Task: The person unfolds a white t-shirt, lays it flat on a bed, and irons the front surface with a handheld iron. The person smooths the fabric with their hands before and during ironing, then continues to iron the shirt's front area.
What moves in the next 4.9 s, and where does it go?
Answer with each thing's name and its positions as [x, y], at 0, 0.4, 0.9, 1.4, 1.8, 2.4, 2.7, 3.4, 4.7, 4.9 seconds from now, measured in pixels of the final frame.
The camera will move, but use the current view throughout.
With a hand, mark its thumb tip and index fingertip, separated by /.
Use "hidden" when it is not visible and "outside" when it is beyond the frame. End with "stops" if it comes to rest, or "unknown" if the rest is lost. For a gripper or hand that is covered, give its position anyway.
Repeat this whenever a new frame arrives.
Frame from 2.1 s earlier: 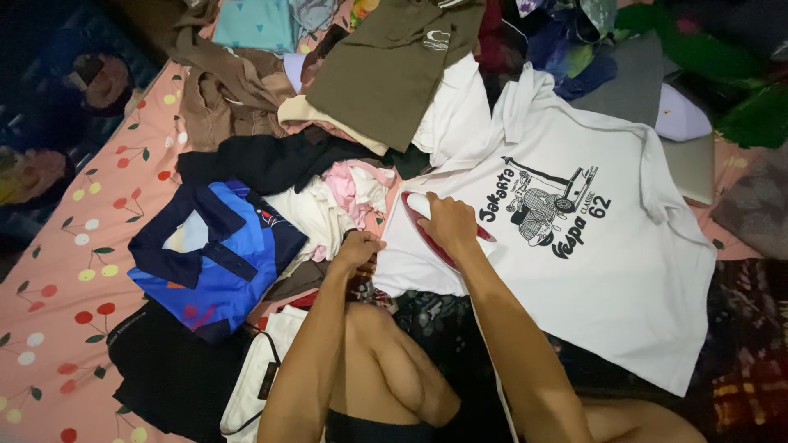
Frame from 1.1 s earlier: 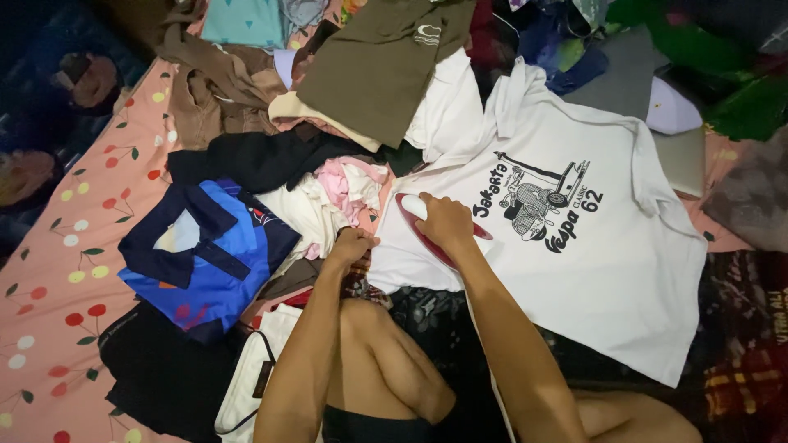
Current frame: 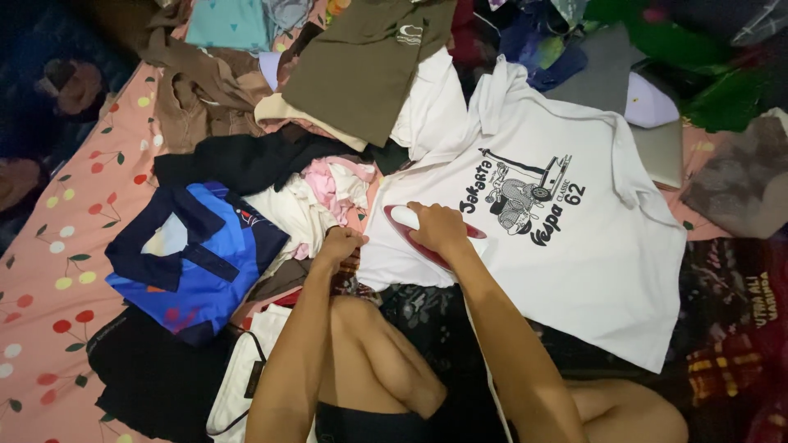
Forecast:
red and white iron: [430, 234] [453, 231] [453, 241] [455, 245] [455, 248] [457, 246] [456, 246] [455, 247] [495, 259] [507, 257]
left hand: [365, 240]/[364, 240] [366, 238]/[364, 239] [366, 239]/[364, 239] [363, 241]/[364, 240] [370, 221]/[368, 222] [386, 216]/[376, 217] [380, 212]/[372, 211] [374, 222]/[367, 223] stops
right hand: [413, 231]/[410, 205] [437, 218]/[449, 195] [436, 232]/[439, 207] [439, 239]/[440, 211] [439, 240]/[438, 213] [439, 241]/[440, 211] [440, 240]/[440, 211] [438, 244]/[432, 217] [478, 251]/[479, 223] [493, 250]/[493, 220]

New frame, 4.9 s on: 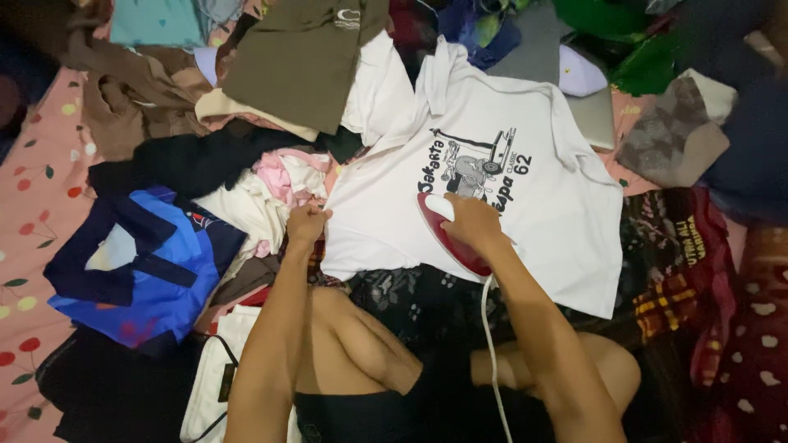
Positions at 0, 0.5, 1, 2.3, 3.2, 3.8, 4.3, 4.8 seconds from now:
red and white iron: [459, 231] [461, 232] [457, 224] [444, 201] [436, 197] [432, 197] [433, 192] [432, 191]
left hand: [327, 215]/[322, 216] [333, 202]/[326, 202] [352, 172]/[348, 170] [358, 142]/[360, 145] [375, 170]/[366, 166] [372, 172]/[361, 175] stops
right hand: [445, 226]/[443, 198] [447, 227]/[447, 200] [442, 215]/[446, 188] [428, 193]/[434, 170] [421, 191]/[421, 166] [417, 192]/[416, 167] [422, 182]/[430, 160] [421, 182]/[427, 160]

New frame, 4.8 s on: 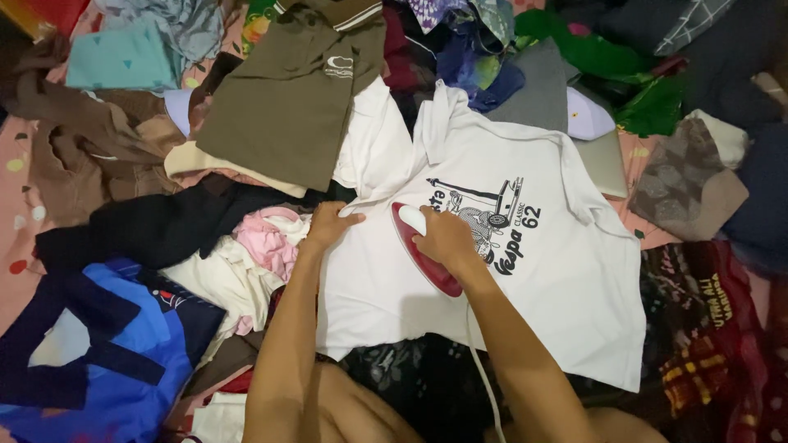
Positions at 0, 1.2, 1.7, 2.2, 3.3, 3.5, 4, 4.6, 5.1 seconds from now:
red and white iron: [431, 247] [431, 238] [437, 232] [445, 236] [461, 245] [463, 245] [468, 247] [474, 249] [476, 256]
right hand: [418, 238]/[424, 212] [418, 229]/[427, 205] [425, 218]/[445, 206] [431, 223]/[451, 213] [453, 230]/[470, 222] [454, 231]/[473, 223] [462, 232]/[481, 226] [466, 233]/[487, 224] [495, 234]/[508, 233]

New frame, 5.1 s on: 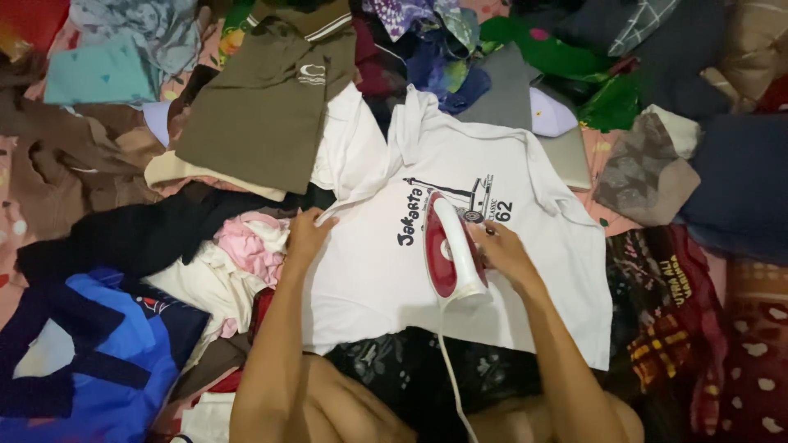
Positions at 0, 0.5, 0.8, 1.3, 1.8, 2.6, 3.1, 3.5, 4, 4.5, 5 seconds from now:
red and white iron: [453, 249] [453, 249] [457, 248] [462, 249] [448, 246] [468, 248] [476, 243] [480, 244] [480, 244] [510, 252] [522, 255]
left hand: [338, 218]/[329, 218] [393, 225]/[383, 217] [459, 227]/[439, 237] [463, 223]/[463, 241] [453, 221]/[451, 237] [487, 222]/[480, 242] [497, 221]/[483, 234] [503, 225]/[492, 238] [499, 215]/[491, 228] [529, 220]/[523, 233] [549, 223]/[534, 239]
right hand: [467, 226]/[481, 226] [596, 270]/[610, 265] [592, 258]/[603, 261] [599, 262]/[605, 267] [603, 267]/[604, 272] [607, 267]/[608, 270] [611, 268]/[612, 271] [609, 267]/[610, 271] [608, 268]/[608, 271] [609, 268]/[610, 270] [616, 275]/[614, 281]

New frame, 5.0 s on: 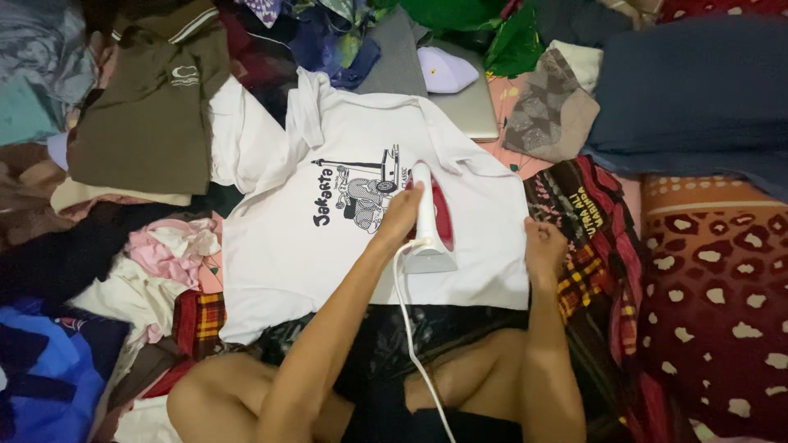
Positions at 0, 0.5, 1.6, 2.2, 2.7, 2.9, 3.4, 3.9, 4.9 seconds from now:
red and white iron: [428, 219] [425, 221] [412, 233] [413, 260] [413, 274] [411, 281] [411, 280] [409, 288] [400, 286]
left hand: [434, 182]/[436, 201] [339, 260]/[340, 260] [331, 281]/[331, 280] [330, 281]/[321, 271] [346, 297]/[312, 259] [348, 299]/[313, 258] [347, 302]/[313, 259] [348, 304]/[313, 259] [339, 301]/[310, 260]
right hand: [530, 221]/[531, 227] [538, 239]/[547, 234] [391, 219]/[405, 191] [388, 249]/[397, 224] [391, 282]/[383, 255] [392, 299]/[379, 269] [387, 292]/[380, 268] [388, 304]/[376, 280] [376, 291]/[372, 268]

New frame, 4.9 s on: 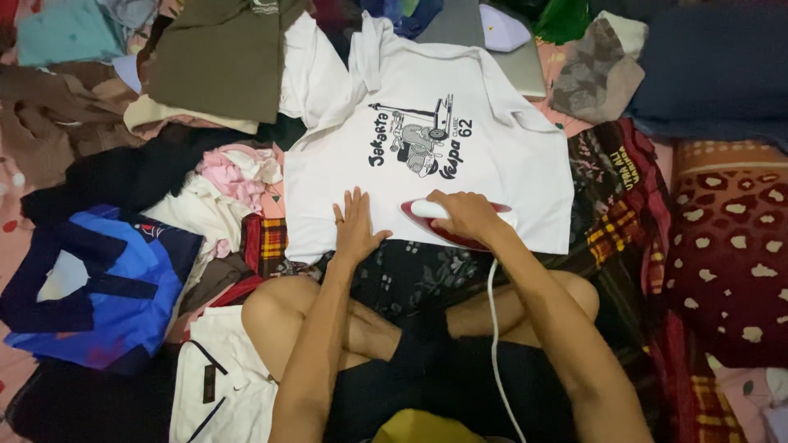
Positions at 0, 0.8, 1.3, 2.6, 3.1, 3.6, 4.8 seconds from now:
red and white iron: [456, 220] [444, 221] [443, 225] [465, 221] [475, 217] [509, 217] [529, 216]
left hand: [391, 235]/[366, 195] [391, 236]/[355, 192] [387, 239]/[351, 191] [472, 235]/[476, 212] [484, 225]/[487, 207] [517, 226]/[522, 211] [544, 231]/[544, 191]
right hand: [435, 221]/[431, 202] [422, 228]/[416, 206] [424, 234]/[415, 213] [548, 228]/[559, 231] [557, 236]/[562, 239] [562, 239]/[563, 241] [564, 245]/[563, 244]

